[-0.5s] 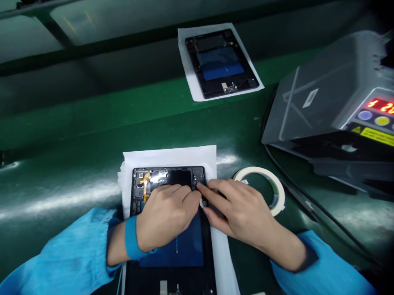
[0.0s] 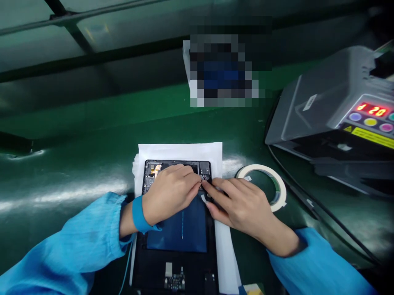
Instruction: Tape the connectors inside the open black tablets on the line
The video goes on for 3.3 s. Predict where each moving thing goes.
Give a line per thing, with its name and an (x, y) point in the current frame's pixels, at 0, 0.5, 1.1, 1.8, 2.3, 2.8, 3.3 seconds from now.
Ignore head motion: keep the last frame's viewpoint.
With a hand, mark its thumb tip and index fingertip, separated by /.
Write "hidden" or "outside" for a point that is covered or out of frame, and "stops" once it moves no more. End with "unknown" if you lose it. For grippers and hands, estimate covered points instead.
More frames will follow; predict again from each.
small piece of white tape: (204, 198) (207, 179) (205, 178) (204, 177) (204, 177) (204, 177) hidden
strip of white tape: outside outside outside outside outside (298, 213) (145, 170)
right hand: (209, 199)/(205, 184) (211, 182)/(208, 176) (209, 185)/(206, 182) (230, 214)/(224, 193) outside (304, 222)/(308, 216) (160, 170)/(158, 167)

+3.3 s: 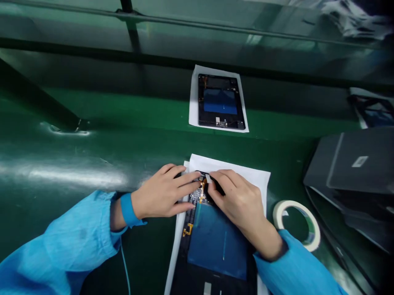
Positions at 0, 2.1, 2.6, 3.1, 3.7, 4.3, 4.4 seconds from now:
open black tablet on white sheet: (220, 101) hidden hidden (231, 242) stops
small piece of white tape: hidden outside outside outside (263, 207) (260, 214) (261, 215)
right hand: (213, 181)/(210, 176) (389, 259)/outside (375, 217)/(385, 212) (391, 216)/(393, 213) (268, 210)/(258, 198) (263, 215)/(255, 199) (264, 215)/(256, 200)

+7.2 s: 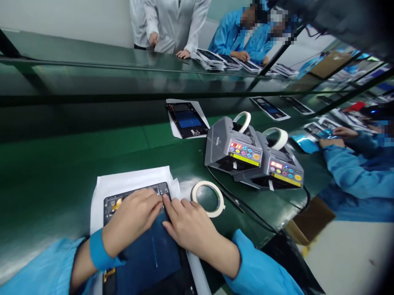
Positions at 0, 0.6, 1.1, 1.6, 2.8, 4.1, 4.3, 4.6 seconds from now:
strip of white tape: (271, 185) (271, 185) (271, 185) (271, 185) (230, 216) (117, 208) stops
left hand: (160, 200)/(160, 205) (166, 217)/(169, 200) (166, 199)/(165, 202) (165, 197)/(163, 203) (121, 231)/(121, 215) (118, 234)/(122, 216) (118, 233)/(121, 217) (117, 232)/(120, 219)
right hand: (166, 219)/(165, 194) (246, 220)/(244, 211) (247, 223)/(244, 216) (244, 227)/(241, 220) (228, 225)/(223, 220) (129, 206)/(126, 204) (127, 208)/(125, 204) (123, 209)/(124, 206)

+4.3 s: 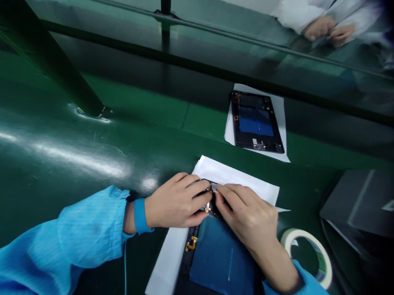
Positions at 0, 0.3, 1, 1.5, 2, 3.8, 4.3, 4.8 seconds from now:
open black tablet on white sheet: (223, 256) (223, 256) (223, 256) (222, 255) (126, 210) hidden hidden hidden
open black tablet on white sheet: (256, 122) (256, 122) (256, 122) (256, 122) (256, 122) (213, 215) (226, 225) (226, 225)
strip of white tape: (214, 188) (211, 187) (213, 190) (213, 190) (120, 135) hidden hidden hidden
left hand: (207, 211)/(210, 197) (205, 209)/(207, 197) (204, 207)/(208, 195) (207, 284)/(219, 239) (100, 212)/(118, 198) unknown
right hand: (220, 193)/(218, 188) (217, 191)/(214, 188) (217, 218)/(209, 201) (251, 261)/(271, 277) unknown

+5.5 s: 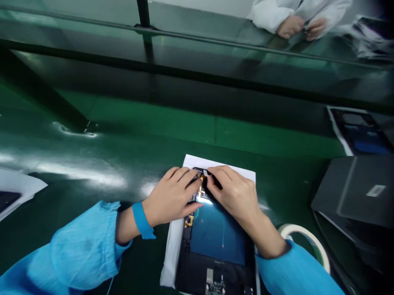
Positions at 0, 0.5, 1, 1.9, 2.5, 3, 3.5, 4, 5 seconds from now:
small piece of white tape: outside outside outside outside outside (246, 203) (246, 214) stops
left hand: (202, 204)/(201, 183) (201, 205)/(200, 183) (201, 204)/(200, 182) (204, 190)/(206, 169) (204, 194)/(206, 175) (244, 202)/(238, 197) (243, 198)/(239, 197) (247, 201)/(238, 199) (247, 198)/(241, 199)
right hand: (211, 176)/(208, 171) (210, 177)/(207, 175) (207, 180)/(203, 174) outside outside (258, 205)/(249, 191) (255, 212)/(245, 193) (256, 215)/(246, 194) (260, 213)/(247, 194)

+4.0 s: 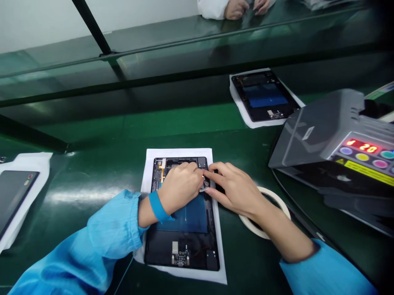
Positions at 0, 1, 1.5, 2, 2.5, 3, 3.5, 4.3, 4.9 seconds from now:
small piece of white tape: (202, 190) (204, 189) (203, 190) (198, 197) (205, 185) (202, 171) stops
right hand: (205, 188)/(202, 174) (207, 186)/(204, 173) (206, 188)/(202, 175) (203, 194)/(205, 175) (207, 184)/(206, 173) (207, 171)/(207, 167) (205, 172)/(205, 170) (205, 171)/(203, 170) (203, 174)/(202, 176)

